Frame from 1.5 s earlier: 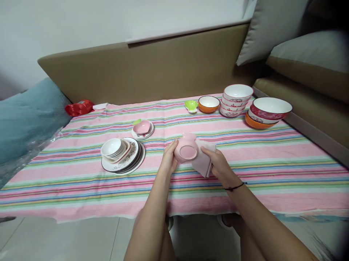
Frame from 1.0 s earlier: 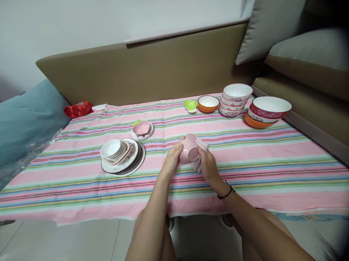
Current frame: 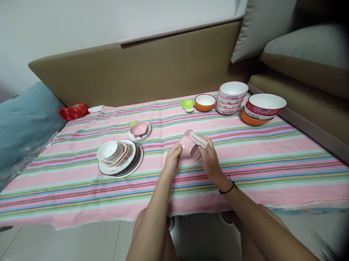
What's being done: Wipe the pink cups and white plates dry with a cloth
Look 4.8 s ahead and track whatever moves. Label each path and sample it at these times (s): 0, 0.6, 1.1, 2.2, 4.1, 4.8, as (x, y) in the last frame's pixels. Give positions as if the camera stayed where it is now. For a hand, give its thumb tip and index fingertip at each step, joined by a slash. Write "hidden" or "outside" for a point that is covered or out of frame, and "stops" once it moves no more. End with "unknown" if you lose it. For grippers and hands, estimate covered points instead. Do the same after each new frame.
pink radish-shaped bowl: (188, 146) (188, 150) (187, 150) (193, 153) (185, 149) (187, 144)
pale pink cloth: (199, 140) (194, 142) (194, 143) (206, 145) (196, 142) (198, 140)
left hand: (182, 142)/(187, 140) (185, 144)/(190, 140) (186, 145)/(192, 138) (191, 148)/(198, 149) (177, 142)/(179, 147) (183, 144)/(183, 146)
right hand: (200, 146)/(195, 135) (197, 149)/(189, 138) (195, 148)/(192, 134) (204, 138)/(196, 135) (193, 147)/(187, 136) (197, 144)/(194, 135)

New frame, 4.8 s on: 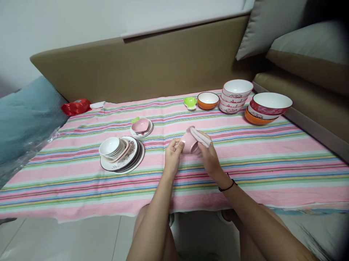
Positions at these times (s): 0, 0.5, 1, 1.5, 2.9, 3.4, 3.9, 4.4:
pink radish-shaped bowl: (189, 141) (191, 146) (182, 140) (181, 139) (185, 144) (187, 141) (182, 140) (185, 142)
pale pink cloth: (201, 138) (204, 141) (201, 143) (205, 145) (196, 139) (200, 139) (198, 140) (196, 143)
left hand: (185, 141)/(185, 144) (189, 148)/(189, 150) (192, 152)/(192, 152) (191, 150)/(191, 150) (183, 143)/(183, 142) (179, 141)/(179, 143) (173, 141)/(175, 141) (181, 142)/(182, 143)
right hand: (199, 142)/(196, 132) (205, 138)/(198, 136) (201, 145)/(192, 140) (208, 141)/(198, 136) (194, 149)/(187, 133) (201, 144)/(192, 132) (198, 146)/(193, 132) (192, 148)/(188, 136)

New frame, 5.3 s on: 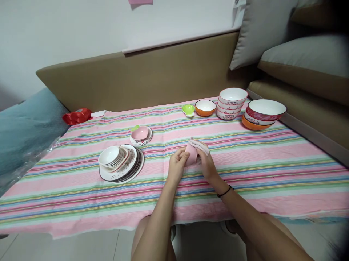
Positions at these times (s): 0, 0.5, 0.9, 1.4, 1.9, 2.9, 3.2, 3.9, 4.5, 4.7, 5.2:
pink radish-shaped bowl: (191, 154) (200, 152) (198, 152) (193, 155) (195, 155) (192, 159) (187, 154) (175, 144) (184, 146) (181, 144) (194, 149)
pale pink cloth: (200, 147) (208, 156) (207, 144) (200, 148) (202, 146) (197, 150) (191, 151) (186, 153) (197, 148) (193, 153) (206, 146)
left hand: (191, 152)/(193, 149) (201, 162)/(203, 160) (200, 159)/(200, 162) (200, 159)/(198, 161) (200, 161)/(199, 162) (195, 155)/(198, 156) (173, 146)/(193, 145) (163, 149)/(170, 139) (182, 148)/(182, 139) (175, 146)/(179, 139) (193, 152)/(195, 144)
right hand: (198, 148)/(193, 140) (206, 146)/(199, 145) (207, 144)/(197, 137) (201, 150)/(193, 139) (202, 147)/(192, 142) (195, 156)/(186, 147) (189, 165)/(180, 152) (182, 169)/(174, 154) (194, 154)/(192, 138) (193, 160)/(187, 144) (205, 147)/(198, 138)

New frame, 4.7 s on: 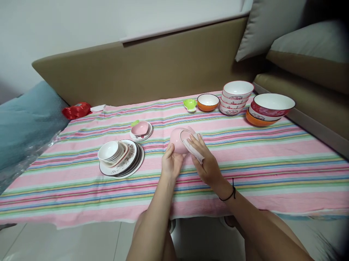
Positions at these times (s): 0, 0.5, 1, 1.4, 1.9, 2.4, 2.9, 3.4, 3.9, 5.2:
pink radish-shaped bowl: (181, 140) (194, 145) (181, 141) (179, 139) (183, 144) (186, 148) (187, 147) (181, 153) (181, 144) (192, 139)
pale pink cloth: (194, 149) (207, 142) (192, 147) (195, 146) (200, 148) (198, 144) (197, 142) (186, 149) (184, 139) (199, 134)
left hand: (175, 142)/(179, 135) (193, 148)/(196, 140) (172, 143)/(179, 135) (173, 142)/(177, 134) (173, 141)/(181, 135) (177, 140)/(186, 136) (175, 140)/(186, 139) (171, 139)/(186, 137) (174, 134)/(182, 132) (194, 140)/(191, 130)
right hand: (192, 156)/(187, 140) (206, 143)/(199, 133) (187, 160)/(182, 143) (191, 152)/(194, 135) (199, 153)/(190, 139) (199, 147)/(195, 136) (195, 147)/(189, 135) (187, 155)/(176, 145) (186, 144)/(178, 134) (197, 136)/(194, 127)

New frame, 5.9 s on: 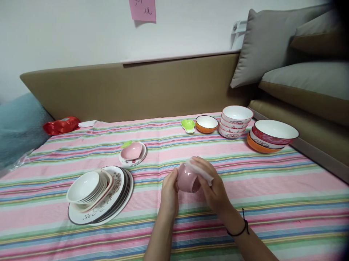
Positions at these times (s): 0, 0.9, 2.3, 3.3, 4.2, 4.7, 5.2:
pink radish-shaped bowl: (188, 178) (190, 178) (195, 173) (199, 174) (191, 170) (190, 183) (192, 184)
pale pink cloth: (200, 171) (201, 170) (204, 167) (217, 170) (199, 187) (209, 195) (204, 201)
left hand: (178, 167)/(185, 168) (180, 169)/(188, 171) (195, 177)/(197, 167) (189, 174)/(191, 168) (182, 170)/(183, 162) (184, 177)/(185, 171) (183, 170)/(184, 164)
right hand: (199, 177)/(191, 162) (199, 175)/(192, 160) (204, 168)/(196, 155) (217, 157)/(207, 155) (208, 162)/(199, 163) (201, 164)/(203, 175) (204, 166)/(205, 174)

